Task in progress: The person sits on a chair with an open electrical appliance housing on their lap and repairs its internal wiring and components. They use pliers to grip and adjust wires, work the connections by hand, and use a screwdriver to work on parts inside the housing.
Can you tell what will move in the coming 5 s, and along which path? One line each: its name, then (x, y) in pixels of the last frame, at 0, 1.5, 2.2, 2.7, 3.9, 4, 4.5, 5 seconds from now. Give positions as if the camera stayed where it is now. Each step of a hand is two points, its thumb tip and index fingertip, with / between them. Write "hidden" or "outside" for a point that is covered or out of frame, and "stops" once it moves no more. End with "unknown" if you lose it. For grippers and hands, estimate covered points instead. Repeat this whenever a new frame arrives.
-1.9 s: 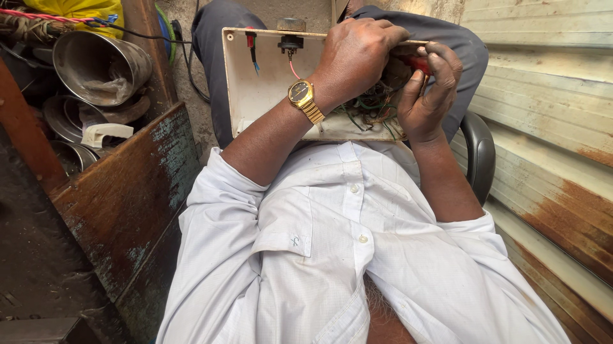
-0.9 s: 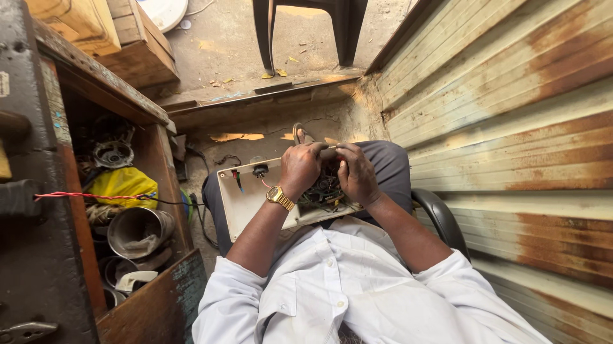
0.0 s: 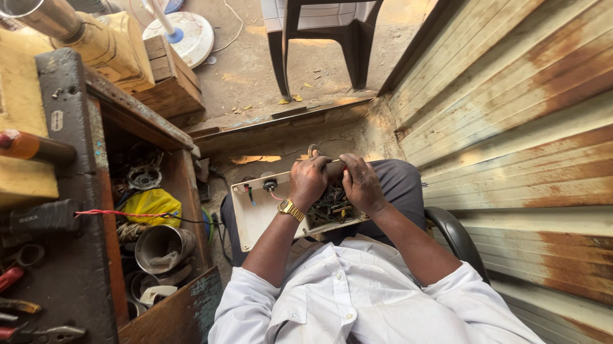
right hand: (345, 172)/(341, 154) (355, 166)/(351, 164) (348, 170)/(344, 166) (350, 175)/(353, 171) (342, 175)/(343, 173) (343, 174)/(344, 173) (339, 172)/(342, 172) (334, 174)/(336, 172)

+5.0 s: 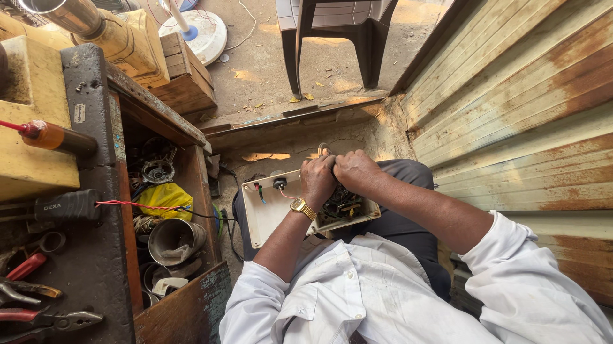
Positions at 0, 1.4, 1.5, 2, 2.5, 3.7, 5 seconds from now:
cream plastic appliance housing with wiring: (310, 204) (308, 205) (308, 206) (307, 205) (307, 204) hidden (325, 205)
left hand: (335, 166)/(336, 162) (333, 166)/(334, 158) (333, 167)/(334, 158) (332, 167)/(334, 160) (332, 166)/(333, 158) (334, 159)/(335, 155) (347, 169)/(349, 159)
right hand: (344, 172)/(345, 170) (342, 173)/(342, 171) (341, 173)/(342, 172) (340, 173)/(341, 171) (340, 172)/(340, 170) (340, 170)/(340, 168) (360, 181)/(358, 177)

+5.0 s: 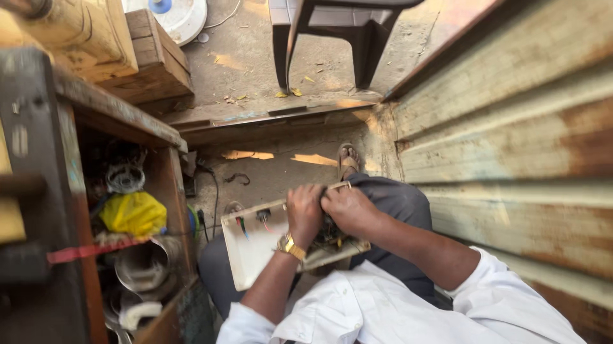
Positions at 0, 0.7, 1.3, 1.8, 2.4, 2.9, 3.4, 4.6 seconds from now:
cream plastic appliance housing with wiring: (295, 235) (307, 236) (311, 242) (316, 249) (319, 247) (323, 243) (323, 241) (323, 236)
red-handled screwdriver: hidden hidden (370, 210) (373, 225) (366, 218) (363, 214) (366, 213) hidden
left hand: (320, 198)/(323, 187) (337, 193)/(339, 196) (350, 198)/(336, 198) (358, 204)/(343, 205) (361, 201)/(346, 200) (363, 198)/(348, 193) (364, 198)/(348, 194) (364, 192)/(351, 198)
right hand: (332, 210)/(330, 206) (359, 210)/(358, 198) (368, 213)/(373, 207) (383, 236)/(386, 235) (375, 233)/(374, 233) (378, 228)/(374, 226) (377, 223)/(373, 219) (385, 198)/(387, 197)

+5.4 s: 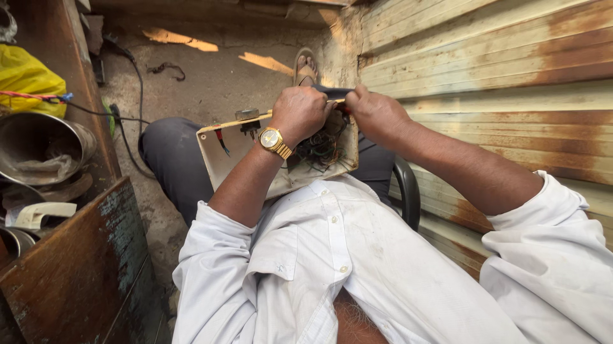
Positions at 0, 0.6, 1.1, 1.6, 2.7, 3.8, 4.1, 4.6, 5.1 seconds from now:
left hand: (334, 105)/(315, 111) (336, 104)/(315, 110) (334, 102)/(316, 110) (335, 106)/(315, 110) (337, 105)/(317, 109) (335, 102)/(315, 106) (334, 103)/(315, 107) (329, 102)/(313, 106) (318, 105)/(302, 108)
right hand: (355, 112)/(358, 106) (361, 115)/(359, 107) (348, 110)/(358, 99) (360, 116)/(355, 106) (363, 110)/(357, 110) (355, 108)/(357, 108) (354, 112)/(354, 110) (345, 110)/(343, 103) (330, 116)/(333, 113)

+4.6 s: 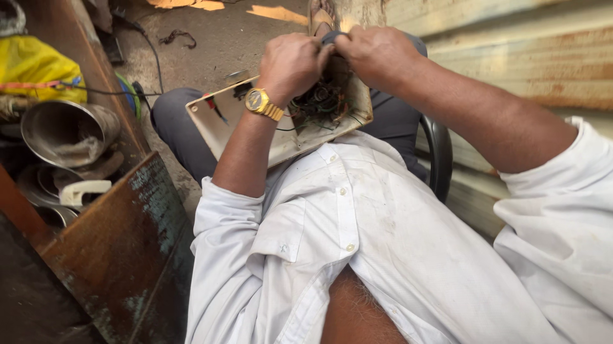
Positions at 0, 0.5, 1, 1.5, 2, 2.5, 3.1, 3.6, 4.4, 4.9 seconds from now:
cream plastic appliance housing with wiring: (283, 115) (279, 113) (278, 119) (279, 125) (277, 114) (273, 98) (266, 102) (282, 103) (308, 99) (309, 102)
red-handled screwdriver: hidden hidden hidden hidden hidden hidden (335, 43) (352, 42) (383, 50) (380, 52)
left hand: (332, 48)/(316, 55) (318, 53)/(303, 60) (316, 59)/(301, 66) (321, 60)/(305, 67) (312, 50)/(299, 56) (316, 34)/(303, 39) (308, 34)/(289, 43) (327, 35)/(309, 44) (360, 45)/(342, 54) (356, 46)/(345, 53)
right hand: (352, 55)/(350, 46) (337, 64)/(341, 61) (335, 68)/(333, 65) (335, 69)/(332, 68) (320, 57)/(320, 38) (320, 34)/(329, 15) (319, 37)/(333, 9) (342, 41)/(351, 11) (377, 52)/(400, 26) (379, 59)/(388, 39)

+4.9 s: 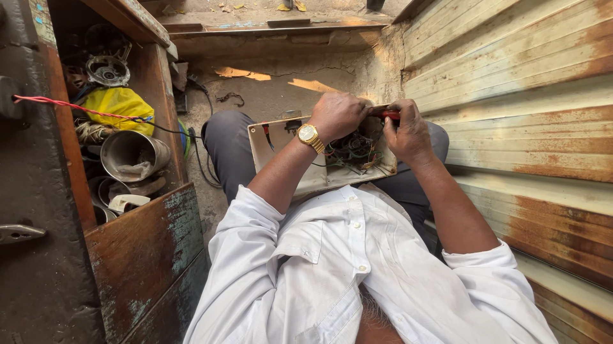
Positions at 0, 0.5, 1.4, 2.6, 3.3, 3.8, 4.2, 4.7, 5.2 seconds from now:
cream plastic appliance housing with wiring: (324, 152) (324, 152) (326, 153) (332, 153) (335, 157) stops
left hand: (367, 109)/(359, 114) (371, 107)/(360, 114) (372, 111)/(360, 115) (377, 106)/(370, 112) (377, 114)/(368, 120) (384, 115)/(369, 122) stops
right hand: (388, 121)/(395, 105) (389, 119)/(398, 104) (388, 122)/(395, 112) (405, 122)/(400, 121) (400, 127)/(401, 123) (404, 128)/(404, 125) (401, 126)/(401, 123) (400, 125)/(399, 121) (403, 124)/(399, 118)

